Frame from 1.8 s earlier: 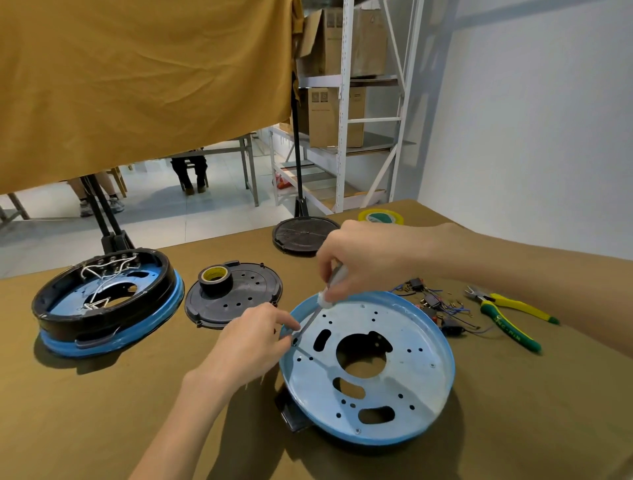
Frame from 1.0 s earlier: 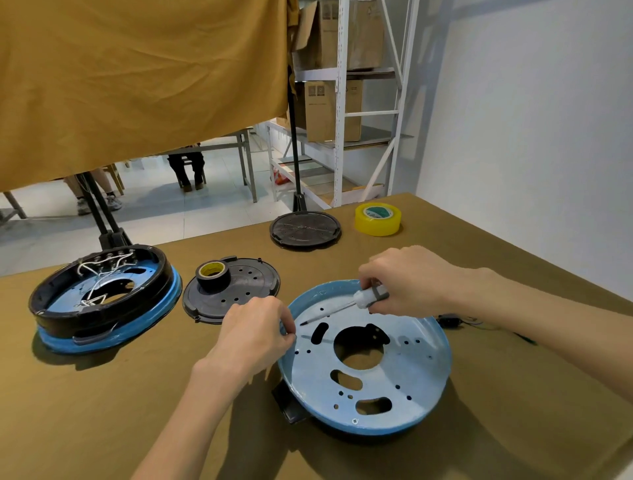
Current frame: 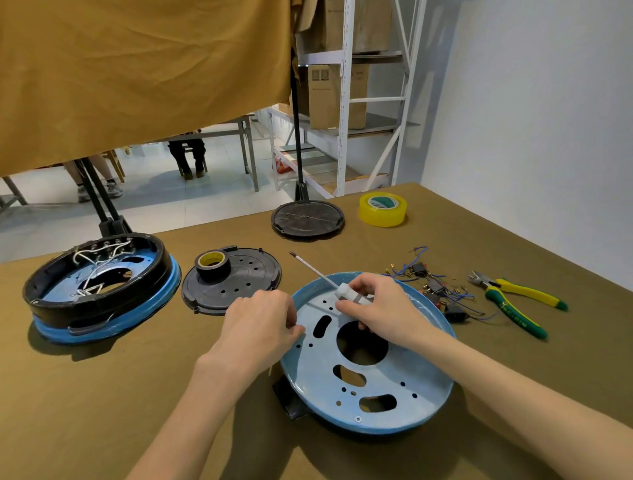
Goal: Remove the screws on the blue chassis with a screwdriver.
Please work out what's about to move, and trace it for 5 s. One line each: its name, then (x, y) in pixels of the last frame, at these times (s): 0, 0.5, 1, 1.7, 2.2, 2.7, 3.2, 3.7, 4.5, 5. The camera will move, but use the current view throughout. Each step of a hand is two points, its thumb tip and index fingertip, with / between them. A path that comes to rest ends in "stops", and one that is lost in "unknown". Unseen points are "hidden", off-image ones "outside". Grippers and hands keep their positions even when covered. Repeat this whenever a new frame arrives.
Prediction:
blue round chassis with black base ring: (366, 353) (367, 352) (359, 350) (308, 295) (335, 278) (348, 291) (347, 285) (335, 272) (376, 352) (375, 352)
grey-handled screwdriver: (342, 290) (404, 263) (469, 354) (480, 346) stops
left hand: (307, 316)/(294, 317) (306, 316)/(292, 297) (293, 331)/(294, 324) (279, 274)/(263, 237) (368, 306)/(345, 259) (386, 302)/(391, 271) (366, 273)/(374, 246) (298, 250)/(306, 223) (290, 284)/(318, 340) (305, 299)/(314, 337)
right hand: (336, 301)/(344, 296) (389, 267)/(399, 260) (429, 318)/(438, 319) (310, 261)/(293, 275) (371, 279)/(351, 279) (406, 298)/(384, 293) (400, 282)/(379, 281) (353, 231)/(333, 243) (299, 299)/(316, 305) (299, 300)/(315, 304)

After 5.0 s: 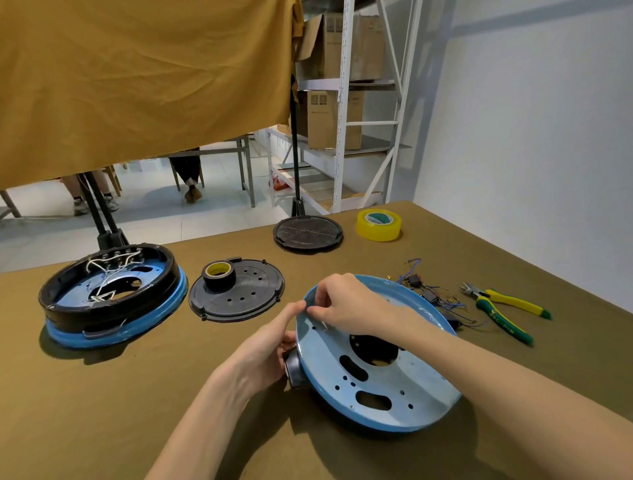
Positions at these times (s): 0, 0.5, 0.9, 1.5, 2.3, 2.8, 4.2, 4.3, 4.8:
blue round chassis with black base ring: (376, 354) (377, 354) (377, 354) (376, 354) (375, 356) (375, 355) (373, 353) (370, 354) (350, 350)
long silver screw: (324, 325) (326, 326) (328, 328) (328, 327) hidden hidden (398, 271) (421, 281) (427, 306)
left hand: (312, 304)/(320, 341) (310, 303)/(319, 339) (309, 302)/(322, 336) (308, 302)/(320, 336) (307, 303)/(317, 339) (309, 304)/(320, 339) (302, 304)/(315, 329) (298, 305)/(311, 332) (282, 307)/(293, 331)
right hand: (305, 306)/(320, 310) (318, 304)/(311, 310) (310, 309)/(320, 313) (308, 306)/(320, 317) (303, 314)/(319, 321) (307, 308)/(318, 320) (402, 260)/(395, 263) (421, 267)/(413, 272) (433, 306)/(433, 309)

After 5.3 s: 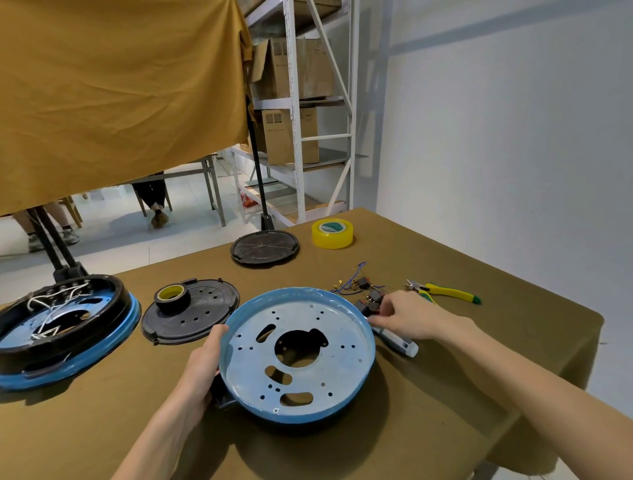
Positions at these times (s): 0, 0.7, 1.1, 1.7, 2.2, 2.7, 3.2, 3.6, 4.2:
blue round chassis with black base ring: (297, 354) (300, 359) (289, 365) (288, 361) stops
grey-handled screwdriver: (387, 336) (341, 272) (319, 294) (277, 329) (285, 331) (285, 316) (284, 316) (278, 320) (293, 314)
long silver screw: (371, 313) (379, 327) stops
left hand: (227, 325)/(242, 345) (254, 328)/(249, 311) (288, 390)/(289, 364) (318, 419)/(309, 380) (320, 380)/(324, 381) (318, 379)/(317, 389) (316, 383)/(318, 391) (322, 386)/(327, 390) (331, 388)/(331, 392)
right hand: (367, 313)/(383, 321) (349, 268)/(355, 270) (323, 240)/(319, 262) (284, 266)/(282, 288) (300, 273)/(296, 297) (302, 280)/(299, 300) (292, 296)/(299, 307) (263, 317)/(291, 326) (296, 281)/(307, 308)

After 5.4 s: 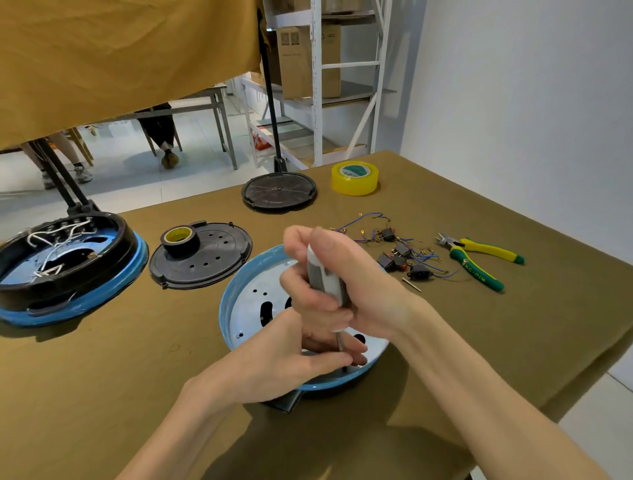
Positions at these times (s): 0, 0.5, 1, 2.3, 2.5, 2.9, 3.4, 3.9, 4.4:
grey-handled screwdriver: (331, 292) (327, 294) (327, 285) (340, 284) (338, 288) (331, 290) (353, 289) (344, 289) (334, 290)
left hand: (349, 351)/(359, 342) (351, 354)/(357, 349) (352, 352)/(356, 348) (358, 351)/(357, 350) (360, 358)/(359, 353) (349, 346)/(355, 346) (358, 347)/(356, 349) (352, 351)/(361, 349) (351, 373)/(343, 357)
right hand: (304, 235)/(314, 266) (293, 232)/(301, 281) (305, 220)/(300, 264) (342, 214)/(314, 262) (348, 202)/(290, 255) (328, 216)/(283, 255) (336, 213)/(331, 248) (330, 215)/(311, 246) (333, 222)/(312, 250)

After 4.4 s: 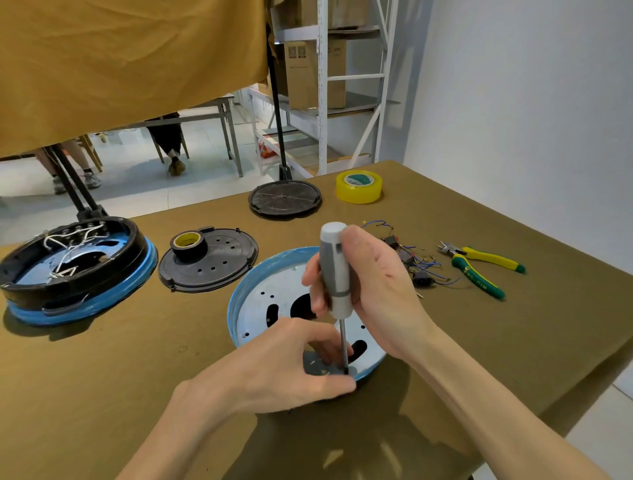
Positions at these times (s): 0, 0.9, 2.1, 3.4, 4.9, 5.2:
blue round chassis with black base ring: (311, 321) (313, 318) (297, 289) (247, 276) (282, 312) (286, 313)
grey-handled screwdriver: (339, 293) (354, 276) hidden hidden (405, 309) (405, 309)
left hand: (354, 374)/(347, 360) (354, 379)/(356, 363) (216, 252)/(250, 250) (290, 287)/(297, 283) (340, 360)/(339, 312) (355, 354)/(347, 314)
right hand: (339, 229)/(319, 254) (360, 212)/(323, 232) (372, 283)/(374, 273) (297, 298)/(301, 274) (348, 287)/(351, 286) (356, 286)/(359, 286)

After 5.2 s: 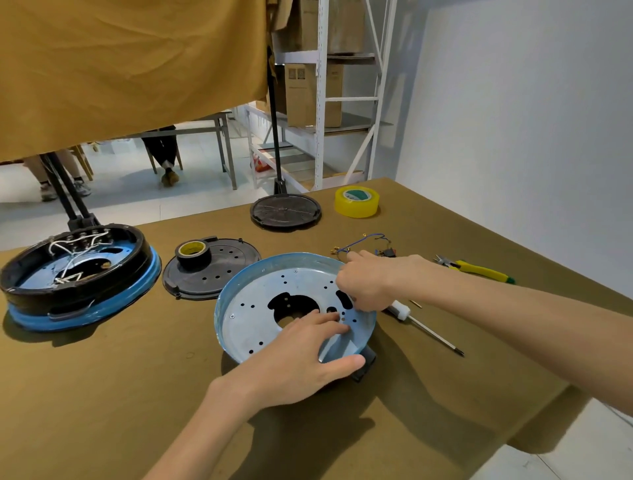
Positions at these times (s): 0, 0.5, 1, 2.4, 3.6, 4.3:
left hand: (364, 357)/(352, 321) (372, 347)/(357, 320) (372, 347)/(359, 321) (372, 346)/(358, 320) (323, 328)/(309, 294) (323, 328)/(310, 297)
right hand: (360, 294)/(364, 294) (355, 296)/(356, 287) (363, 298)/(376, 297) (354, 293)/(360, 288) (359, 294)/(366, 292) (356, 297)/(367, 290)

